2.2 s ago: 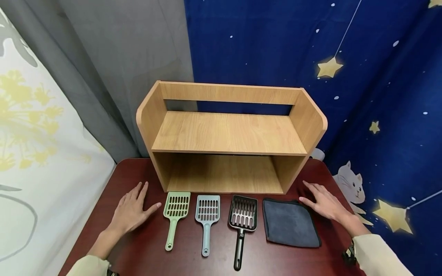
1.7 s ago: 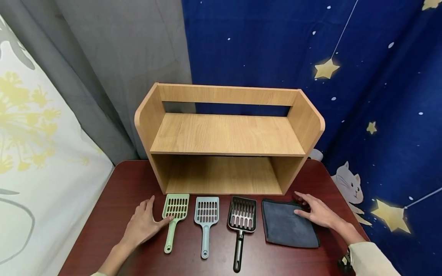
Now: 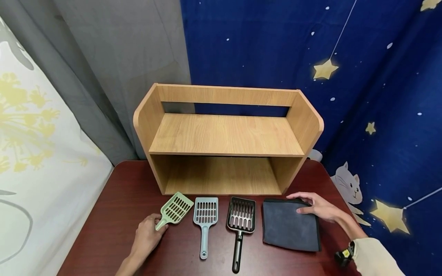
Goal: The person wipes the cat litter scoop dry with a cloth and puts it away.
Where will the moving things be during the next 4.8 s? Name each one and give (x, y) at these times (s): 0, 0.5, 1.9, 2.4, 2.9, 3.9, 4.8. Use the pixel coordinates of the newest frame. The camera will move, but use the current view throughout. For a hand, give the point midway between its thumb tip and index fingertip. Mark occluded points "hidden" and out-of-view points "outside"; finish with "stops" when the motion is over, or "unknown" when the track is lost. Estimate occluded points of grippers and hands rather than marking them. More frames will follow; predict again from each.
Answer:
green litter scoop: (174, 212) (171, 211) (218, 197) (218, 200) (225, 198) (229, 200) (233, 206)
dark gray cloth with pink underside: (291, 225) (289, 218) (243, 194) (240, 197) (247, 195) (250, 197) (253, 190)
left hand: (160, 222) (156, 222) (202, 203) (215, 201) (213, 202) (217, 203) (213, 207)
right hand: (290, 204) (291, 201) (238, 184) (221, 191) (235, 191) (239, 192) (250, 183)

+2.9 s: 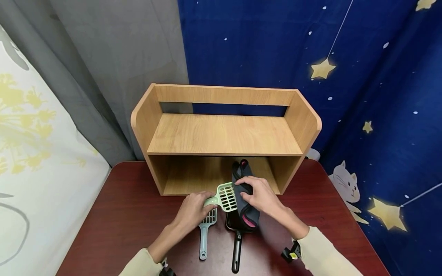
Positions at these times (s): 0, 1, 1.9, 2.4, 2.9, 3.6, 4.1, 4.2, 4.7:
green litter scoop: (224, 198) (228, 200) (232, 206) (236, 211) (236, 207) (228, 201) (227, 193) (227, 191) (234, 192)
dark gray cloth with pink underside: (246, 195) (249, 197) (252, 189) (238, 188) (244, 186) (260, 191) (259, 190) (258, 188) (255, 198)
left hand: (212, 202) (216, 203) (213, 207) (217, 210) (217, 208) (208, 203) (208, 196) stops
right hand: (234, 191) (238, 192) (249, 183) (238, 187) (243, 184) (260, 181) (259, 176) (258, 174) (249, 179)

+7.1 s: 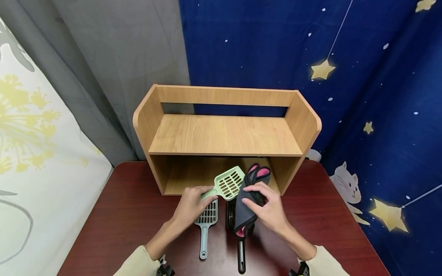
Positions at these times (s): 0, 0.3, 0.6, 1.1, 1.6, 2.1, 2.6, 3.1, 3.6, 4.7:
green litter scoop: (227, 185) (228, 182) (229, 185) (228, 182) (225, 186) (221, 183) (209, 157) (193, 133) (186, 124) (188, 122)
dark gray cloth with pink underside: (249, 201) (241, 206) (256, 197) (234, 214) (247, 204) (255, 204) (265, 206) (268, 206) stops
left hand: (212, 193) (214, 192) (212, 194) (213, 193) (209, 194) (201, 192) (188, 167) (176, 141) (173, 135) (184, 133)
right hand: (239, 197) (234, 202) (250, 188) (225, 209) (241, 197) (253, 196) (265, 196) (268, 196) stops

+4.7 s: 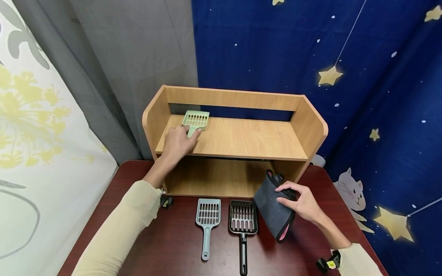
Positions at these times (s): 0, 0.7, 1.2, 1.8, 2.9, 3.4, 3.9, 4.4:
light blue litter scoop: (208, 219) (208, 219) (208, 219) (208, 219) (209, 217) (209, 214) (208, 215) (204, 211)
dark gray cloth with pink underside: (274, 206) (281, 207) (283, 209) (282, 211) (283, 213) (282, 214) (283, 213) (285, 210)
left hand: (191, 134) (182, 133) (172, 166) (186, 193) (201, 217) (194, 219) (191, 223) (187, 217)
right hand: (274, 197) (279, 197) (281, 199) (282, 203) (282, 204) (282, 205) (282, 204) (284, 201)

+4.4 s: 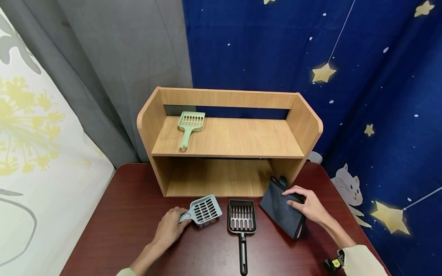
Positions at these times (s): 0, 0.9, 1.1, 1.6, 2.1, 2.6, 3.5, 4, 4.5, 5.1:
light blue litter scoop: (202, 212) (220, 208) (226, 210) (241, 215) (234, 211) (243, 213) (229, 204) (231, 203) (225, 200) (232, 200)
dark gray cloth with pink underside: (282, 209) (267, 191) (260, 190) (241, 191) (249, 192) (237, 188) (267, 195) (257, 203) (249, 203) (255, 202)
left hand: (185, 219) (202, 211) (208, 211) (222, 213) (215, 210) (224, 211) (210, 205) (217, 205) (223, 203) (221, 201)
right hand: (282, 199) (268, 188) (261, 187) (242, 191) (251, 190) (239, 187) (265, 187) (245, 192) (229, 197) (238, 193)

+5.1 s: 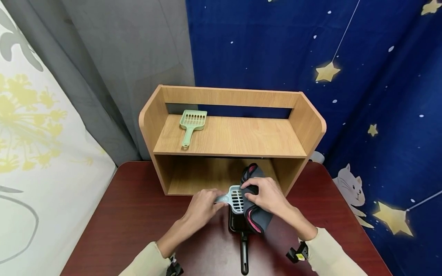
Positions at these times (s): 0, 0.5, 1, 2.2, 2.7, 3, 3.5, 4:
light blue litter scoop: (233, 199) (229, 200) (238, 198) (245, 195) (233, 193) (242, 194) (242, 193) (231, 192)
dark gray cloth with pink underside: (257, 202) (251, 200) (264, 199) (250, 178) (266, 192) (265, 194) (265, 196) (271, 194)
left hand: (223, 200) (226, 201) (219, 200) (223, 196) (213, 193) (221, 195) (220, 193) (211, 194)
right hand: (240, 192) (234, 194) (256, 188) (257, 178) (270, 179) (261, 178) (261, 178) (275, 180)

